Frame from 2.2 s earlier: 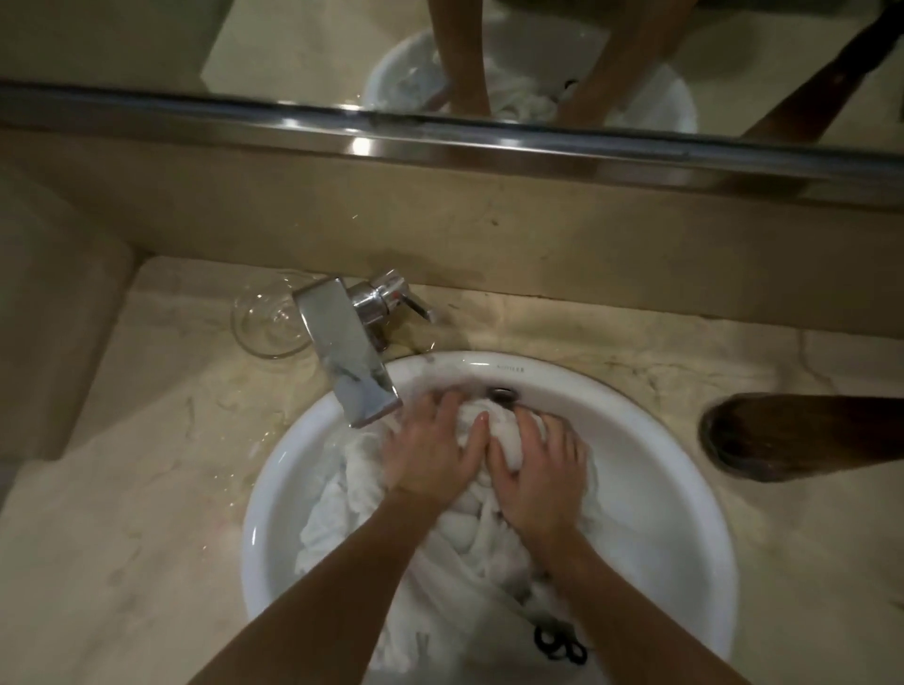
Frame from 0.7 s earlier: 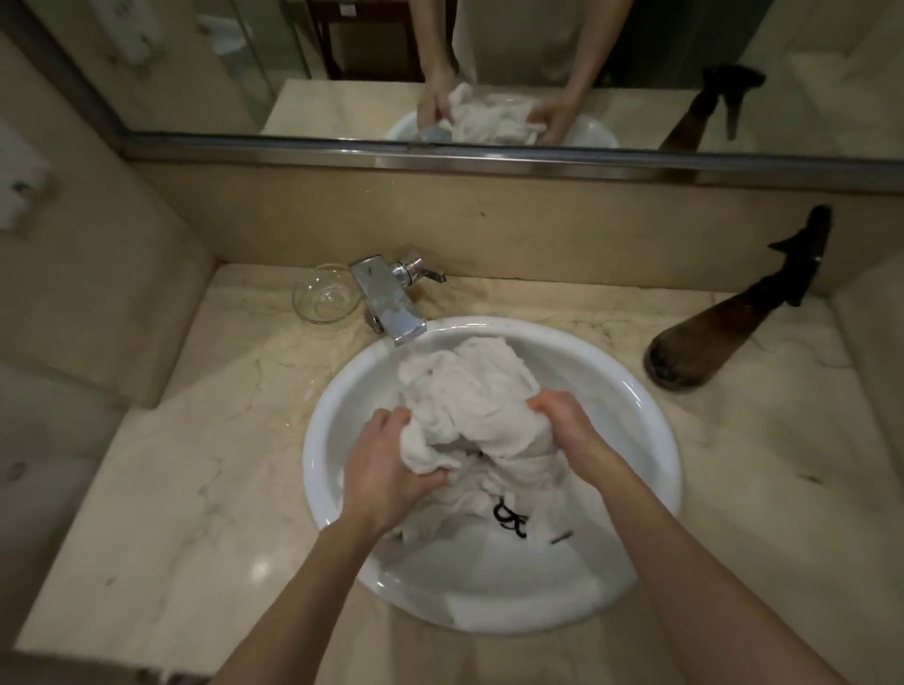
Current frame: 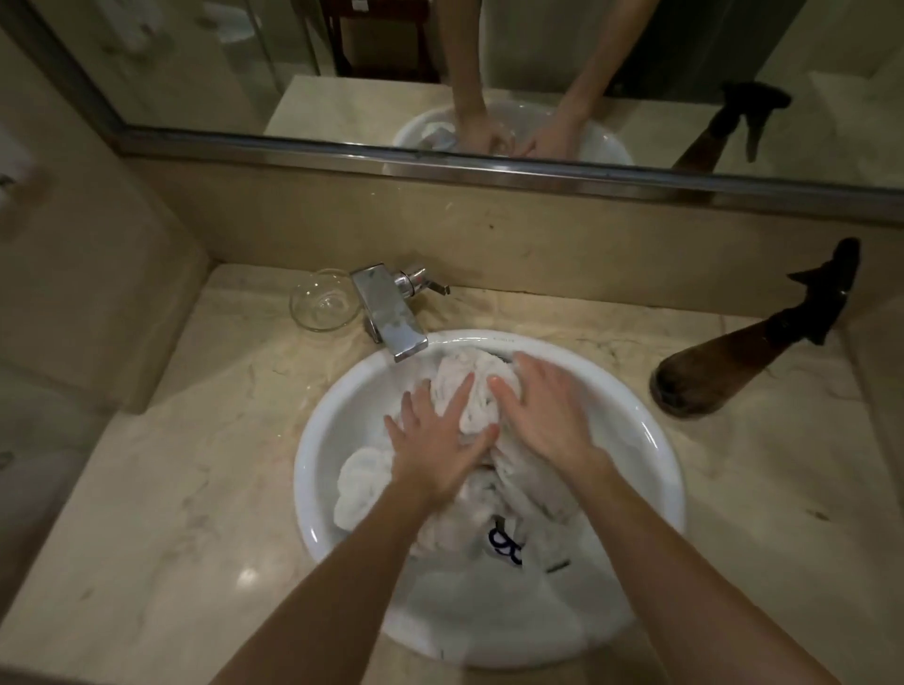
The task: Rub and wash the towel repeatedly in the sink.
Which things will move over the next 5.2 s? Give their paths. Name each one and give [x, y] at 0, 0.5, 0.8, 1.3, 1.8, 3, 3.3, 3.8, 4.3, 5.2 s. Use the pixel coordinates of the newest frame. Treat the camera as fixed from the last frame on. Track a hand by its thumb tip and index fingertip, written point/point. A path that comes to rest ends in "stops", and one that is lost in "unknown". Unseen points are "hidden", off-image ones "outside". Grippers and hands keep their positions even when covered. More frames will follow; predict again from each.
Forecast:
white towel: [473, 473] [459, 459] [459, 467] [451, 481] [476, 494] [471, 489] [465, 495] [472, 475] [489, 509] [474, 489]
left hand: [495, 425]/[471, 375] [449, 372]/[418, 377] [440, 388]/[442, 400] [431, 415]/[415, 429] [437, 444]/[446, 452] [452, 389]/[434, 406] [461, 407]/[444, 411] [460, 397]/[435, 394] [462, 452]/[467, 454] [449, 399]/[441, 404]
right hand: [493, 376]/[514, 359] [465, 406]/[475, 379] [466, 412]/[469, 389] [485, 382]/[468, 407] [526, 505]/[523, 466] [469, 391]/[474, 388] [449, 406]/[481, 393] [492, 332]/[499, 357] [518, 457]/[532, 456] [486, 394]/[486, 403]

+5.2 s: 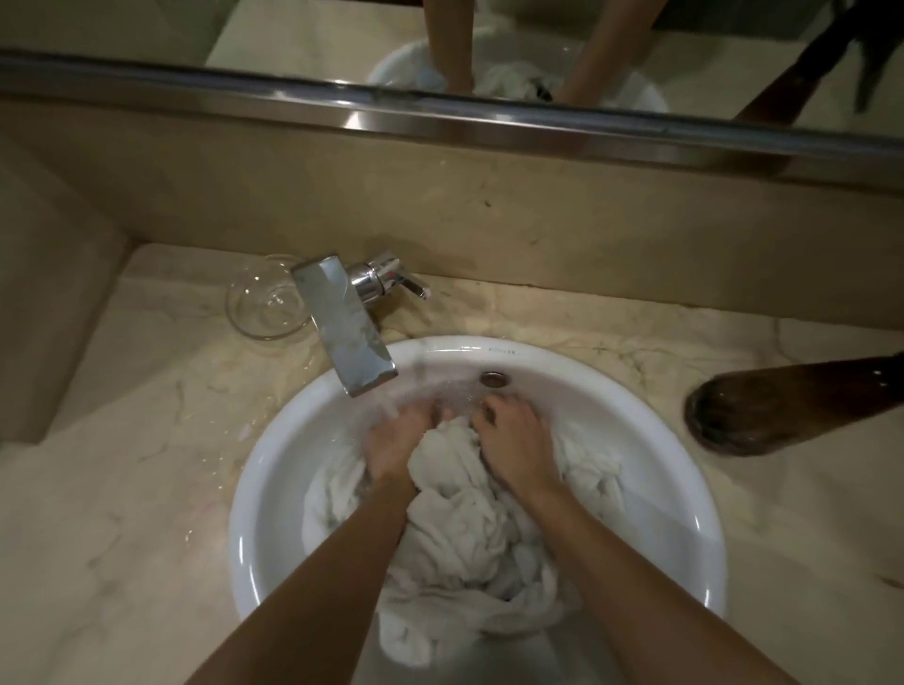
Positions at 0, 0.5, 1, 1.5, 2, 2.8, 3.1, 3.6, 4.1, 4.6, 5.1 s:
white towel: [463, 530] [454, 557] [459, 572] [468, 572] [464, 524] [459, 575] [462, 597] [450, 540] [453, 510] [453, 527] [460, 500]
left hand: [435, 417]/[426, 420] [435, 487]/[398, 477] [428, 461]/[397, 466] [470, 486]/[449, 425] [458, 427]/[414, 401] [466, 486]/[421, 480] [451, 526]/[381, 531] [458, 493]/[423, 419] [458, 462]/[436, 399] [441, 482]/[413, 421] [473, 501]/[423, 441]
right hand: [480, 412]/[480, 420] [463, 444]/[493, 456] [460, 426]/[474, 450] [481, 481]/[506, 418] [474, 421]/[490, 402] [499, 437]/[502, 464] [487, 445]/[521, 491] [454, 466]/[487, 402] [464, 429]/[479, 401] [473, 487]/[499, 426] [494, 487]/[535, 440]

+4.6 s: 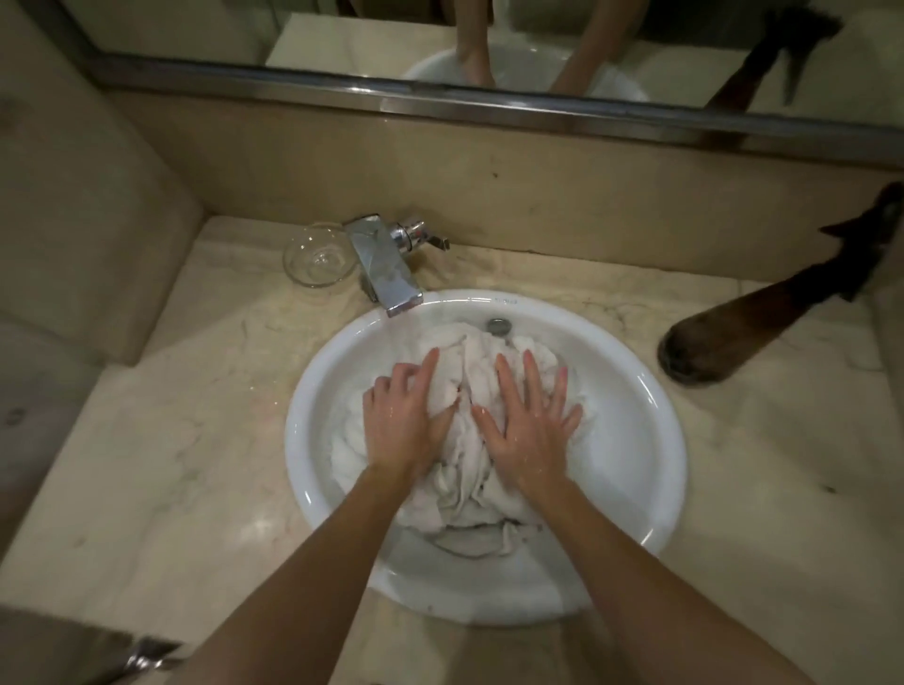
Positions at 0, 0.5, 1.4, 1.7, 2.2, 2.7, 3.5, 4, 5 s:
white towel: [462, 438] [468, 425] [482, 445] [475, 446] [469, 453] [471, 458] [466, 443] [467, 436] [470, 444]
left hand: [452, 403]/[431, 353] [478, 422]/[438, 373] [443, 416]/[386, 404] [439, 430]/[394, 419] [476, 381]/[463, 335] [471, 380]/[462, 342] [468, 411]/[448, 357] [470, 448]/[445, 396] [467, 357]/[451, 319]
right hand: [479, 404]/[501, 360] [496, 409]/[531, 378] [541, 453]/[556, 419] [537, 425]/[559, 423] [483, 376]/[500, 350] [486, 372]/[498, 344] [472, 390]/[482, 362] [478, 446]/[493, 405] [483, 362]/[500, 337]

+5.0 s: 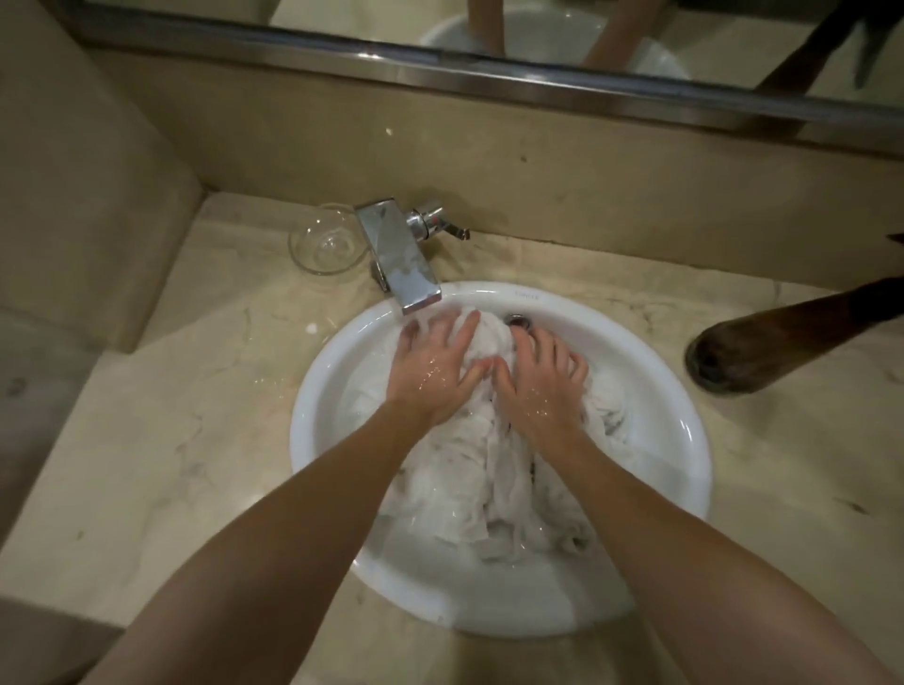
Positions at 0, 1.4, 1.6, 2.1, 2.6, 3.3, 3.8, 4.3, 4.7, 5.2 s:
left hand: [484, 355]/[468, 313] [485, 408]/[461, 356] [482, 403]/[462, 354] [463, 409]/[447, 361] [442, 422]/[435, 392] [445, 350]/[451, 357] [442, 334]/[451, 344] [436, 350]/[433, 334] [452, 369]/[433, 333] [470, 414]/[420, 339]
right hand: [500, 360]/[518, 334] [500, 402]/[512, 358] [499, 400]/[508, 356] [506, 431]/[511, 380] [492, 424]/[494, 395] [461, 265]/[470, 261] [453, 252]/[452, 260] [461, 273]/[455, 250] [450, 279]/[450, 264] [530, 390]/[565, 346]

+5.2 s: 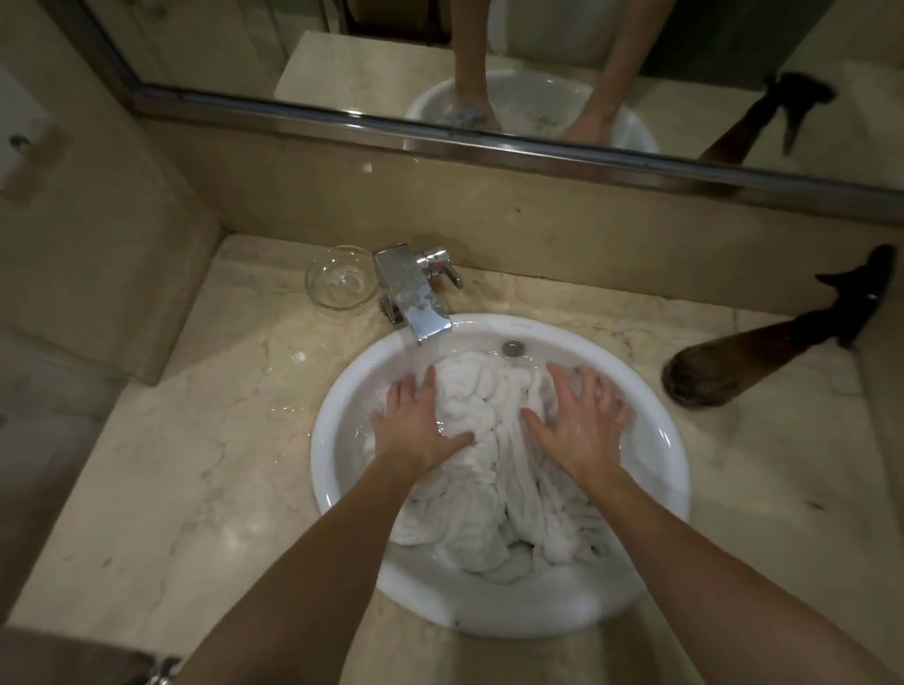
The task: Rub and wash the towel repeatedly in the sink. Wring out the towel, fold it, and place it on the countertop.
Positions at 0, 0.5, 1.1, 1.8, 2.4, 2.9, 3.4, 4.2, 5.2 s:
white towel: [492, 466] [496, 463] [512, 473] [522, 492] [527, 477] [586, 485] [519, 483] [535, 482] [480, 505]
left hand: [474, 433]/[426, 365] [499, 415]/[427, 371] [489, 433]/[465, 401] [488, 472]/[447, 435] [507, 439]/[482, 368] [568, 461]/[556, 369] [502, 439]/[493, 427] [458, 440]/[451, 369] [460, 383]/[490, 333]
right hand: [527, 409]/[556, 368] [512, 438]/[562, 398] [545, 454]/[561, 417] [544, 483]/[559, 438] [548, 455]/[561, 408] [612, 465]/[591, 414] [529, 451]/[530, 393] [632, 442]/[632, 435] [451, 465]/[491, 372]

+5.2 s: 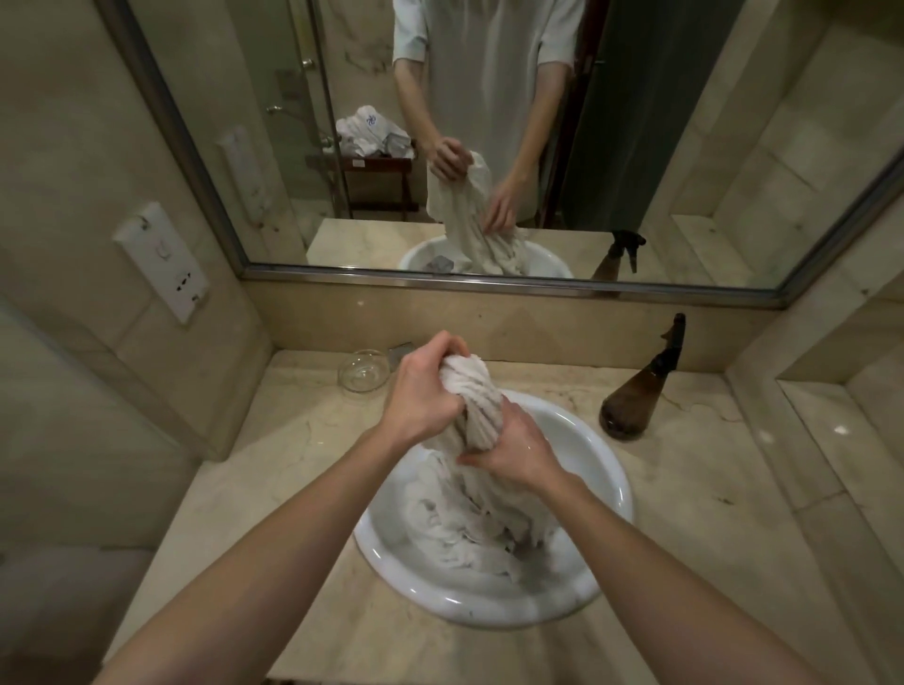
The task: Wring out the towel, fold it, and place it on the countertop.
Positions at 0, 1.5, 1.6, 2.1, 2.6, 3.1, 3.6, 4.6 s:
white towel: [473, 466] [527, 452] [530, 443] [519, 424] [535, 427] [527, 406] [501, 408] [526, 410]
left hand: [455, 390]/[467, 362] [534, 370]/[530, 370] [542, 358]/[544, 355] [488, 446]/[493, 411] [486, 455]/[500, 405] [526, 305]/[522, 299] [452, 383]/[447, 340] [529, 398]/[537, 339]
right hand: [454, 458]/[473, 406] [545, 461]/[531, 401] [517, 455]/[518, 402] [535, 334]/[556, 333] [565, 338]/[588, 336] [543, 425]/[527, 367] [533, 320]/[530, 304] [543, 314]/[561, 318]

